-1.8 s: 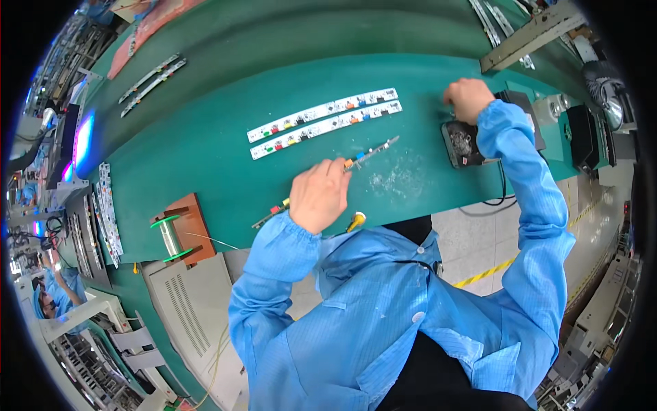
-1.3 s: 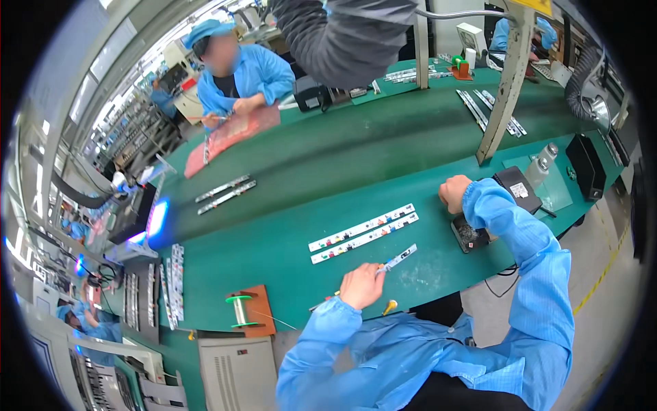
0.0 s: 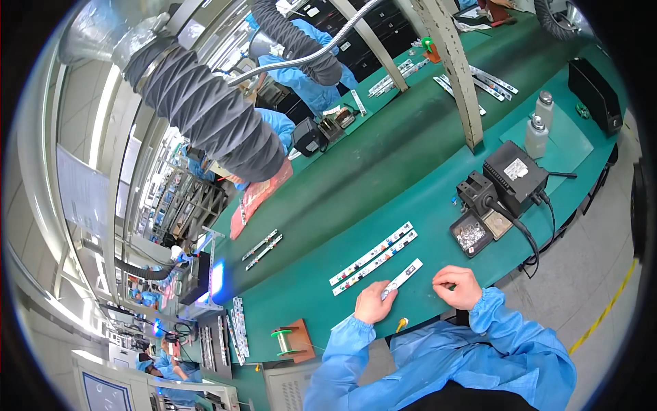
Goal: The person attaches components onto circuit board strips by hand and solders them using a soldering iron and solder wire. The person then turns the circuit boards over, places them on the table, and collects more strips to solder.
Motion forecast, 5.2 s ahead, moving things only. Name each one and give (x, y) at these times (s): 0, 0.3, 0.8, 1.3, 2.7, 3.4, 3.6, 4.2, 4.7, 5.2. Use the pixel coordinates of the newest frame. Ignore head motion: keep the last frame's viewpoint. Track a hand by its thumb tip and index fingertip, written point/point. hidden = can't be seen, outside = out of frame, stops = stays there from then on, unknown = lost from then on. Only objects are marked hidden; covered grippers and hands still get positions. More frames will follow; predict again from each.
white circuit board strip: (383, 294) (384, 295) (385, 295) (386, 297) (326, 308) (381, 285) (390, 282) (391, 287) (376, 290) (386, 293)
left hand: (394, 291)/(389, 283) (396, 292)/(390, 284) (396, 292)/(391, 284) (398, 294)/(393, 284) (324, 307)/(331, 307) (371, 287)/(373, 272) (385, 290)/(384, 274) (382, 295)/(380, 281) (374, 296)/(371, 281) (395, 299)/(388, 283)
right hand: (436, 286)/(435, 283) (436, 286)/(434, 283) (437, 288)/(435, 286) (439, 287)/(437, 285) (425, 306)/(420, 302) (440, 280)/(434, 277) (447, 272)/(442, 269) (458, 256)/(453, 254) (468, 250)/(466, 243) (422, 280)/(406, 274)

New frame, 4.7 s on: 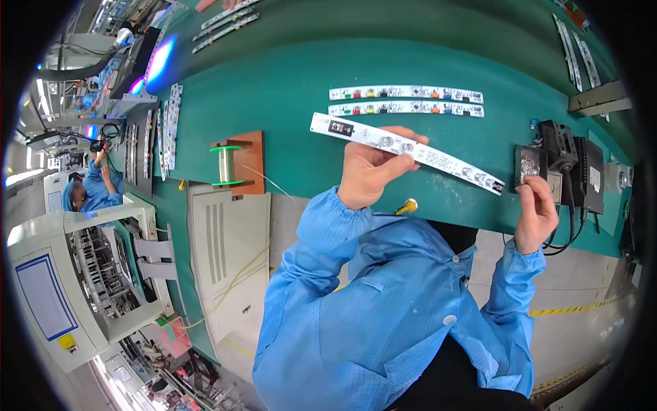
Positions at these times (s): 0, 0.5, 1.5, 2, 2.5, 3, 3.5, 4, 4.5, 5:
white circuit board strip: (414, 151) (433, 169) (434, 191) (434, 192) (436, 195) (442, 198) (443, 209) (455, 190) (474, 198) (484, 207)
small metal spring: hidden hidden (425, 197) (429, 201) (431, 205) (439, 209) (442, 218) hidden hidden hidden
left hand: (410, 159)/(410, 132) (436, 183)/(437, 153) (450, 198)/(453, 175) (443, 195)/(451, 170) (446, 198)/(453, 174) (457, 199)/(460, 175) (445, 212)/(462, 183) (459, 198)/(472, 186) (485, 212)/(495, 198) (490, 222)/(503, 206)
right hand: (524, 189)/(527, 181) (496, 195)/(495, 179) (434, 201)/(434, 186) (433, 212)/(433, 200) (426, 211)/(436, 202) (435, 216)/(441, 207) (445, 222)/(449, 212) (452, 209)/(455, 191) (474, 211)/(472, 198) (489, 221)/(484, 210)

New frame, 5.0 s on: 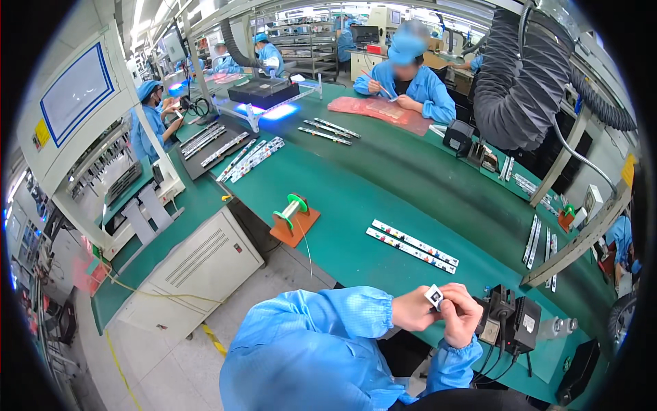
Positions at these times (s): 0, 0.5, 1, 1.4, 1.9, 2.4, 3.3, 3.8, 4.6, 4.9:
white circuit board strip: (439, 300) (434, 302) (428, 300) (438, 289) (440, 275) (433, 290) (410, 284) (410, 284) (412, 292) (416, 288)
left hand: (440, 318)/(451, 308) (430, 315)/(444, 306) (429, 315)/(439, 310) (428, 308)/(437, 293) (432, 268)/(446, 270) (440, 287)/(426, 300) (426, 300)/(442, 293) (426, 300)/(438, 297) stops
right hand: (441, 302)/(440, 295) (435, 300)/(433, 295) (430, 300)/(430, 291) (441, 290)/(438, 283) (440, 281)/(444, 270) (447, 296)/(465, 275) (444, 307)/(448, 295) (442, 306)/(445, 298) (436, 306)/(443, 297) (434, 304)/(442, 297)

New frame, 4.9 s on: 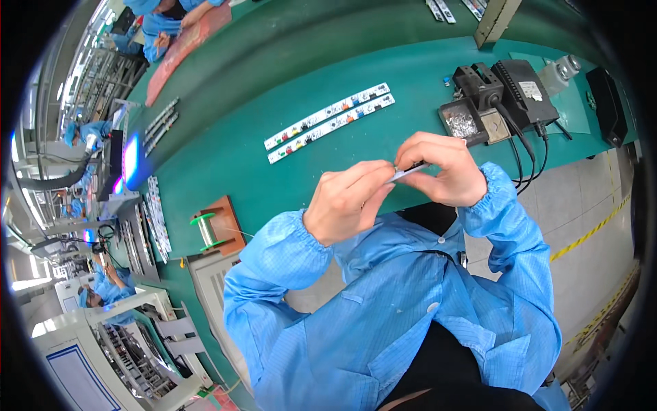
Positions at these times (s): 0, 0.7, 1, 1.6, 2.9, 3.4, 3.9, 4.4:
white circuit board strip: (364, 187) (387, 197) (391, 195) (375, 186) (373, 187) (376, 186) (393, 196) (395, 210)
left hand: (386, 186)/(391, 172) (404, 192)/(415, 184) (413, 191)/(423, 180) (399, 179)/(405, 168) (391, 182)/(397, 171) (392, 181)/(400, 171) (396, 184)/(404, 177) (403, 189)/(411, 187)
right hand: (404, 178)/(404, 167) (424, 191)/(426, 180) (428, 189)/(432, 179) (416, 174)/(416, 163) (412, 173)/(411, 164) (411, 174)/(411, 164) (422, 174)/(413, 158) (420, 178)/(413, 160)

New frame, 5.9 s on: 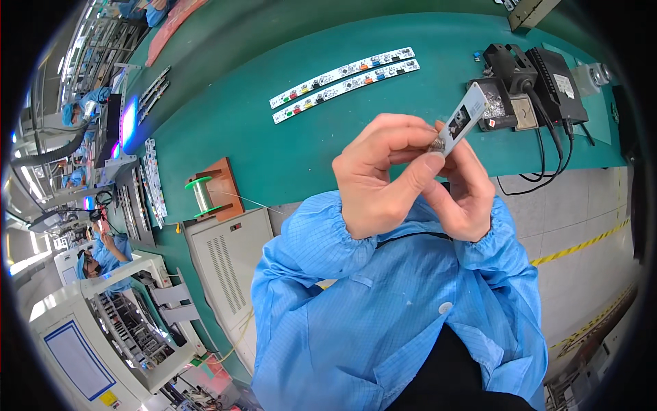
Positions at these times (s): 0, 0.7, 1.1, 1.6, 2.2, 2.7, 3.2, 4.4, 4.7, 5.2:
white circuit board strip: (423, 170) (417, 169) (415, 163) (421, 172) (425, 177) (426, 175) (428, 182) (418, 162) (420, 130) (414, 122)
small metal spring: (436, 147) (417, 139) hidden hidden hidden (416, 138) (424, 141) hidden hidden hidden
left hand: (436, 161)/(432, 138) (409, 147)/(408, 134) (414, 154)/(412, 134) (410, 159)/(411, 138) (384, 150)/(395, 134) (407, 148)/(410, 130) (415, 148)/(418, 129) (401, 124)/(398, 107) (393, 92)/(386, 85) (390, 101)/(388, 97)
right hand: (419, 182)/(436, 124) (413, 189)/(421, 125) (414, 178)/(423, 120) (417, 181)/(426, 125) (417, 180)/(420, 128) (425, 190)/(421, 127) (429, 189)/(430, 130) (417, 159)/(418, 108) (414, 128)/(403, 84) (418, 129)/(398, 97)

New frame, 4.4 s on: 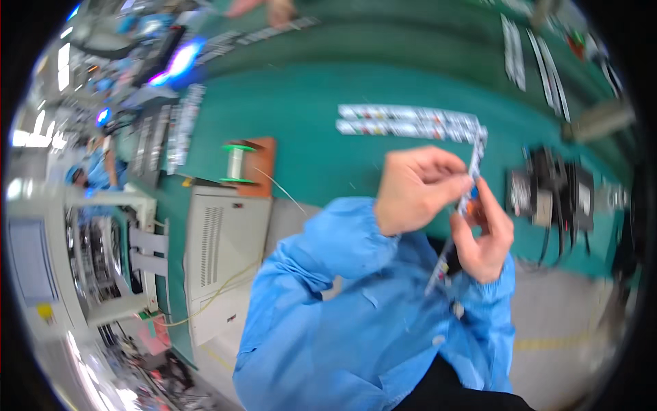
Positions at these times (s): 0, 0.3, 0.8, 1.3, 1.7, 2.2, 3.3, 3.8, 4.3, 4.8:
white circuit board strip: (460, 218) (467, 193) (459, 184) (441, 189) (441, 192) (448, 187) (443, 183) stops
black soldering iron: (564, 209) (564, 209) (564, 209) (564, 209) (556, 214) (565, 223) (474, 182) (460, 185) (460, 191) (471, 219)
thin solder wire: (282, 189) (282, 189) (282, 189) (282, 189) (282, 189) (282, 189) (282, 189) (282, 189) (284, 187) (317, 232)
left hand: (461, 184)/(463, 169) (462, 155)/(457, 146) (447, 158)/(445, 154) (399, 155)/(404, 152) (395, 153)/(398, 153) (408, 151)/(411, 152) (418, 155)/(420, 156) (413, 161)/(419, 165) (395, 257)/(401, 246) (396, 249)/(399, 250)
right hand: (457, 215)/(476, 176) (462, 189)/(471, 152) (459, 190)/(456, 158) (494, 233)/(502, 218) (557, 224)/(559, 213) (575, 247)/(572, 239) (475, 203)/(480, 184) (454, 198)/(459, 179) (454, 201)/(459, 181) (464, 238)/(475, 215)

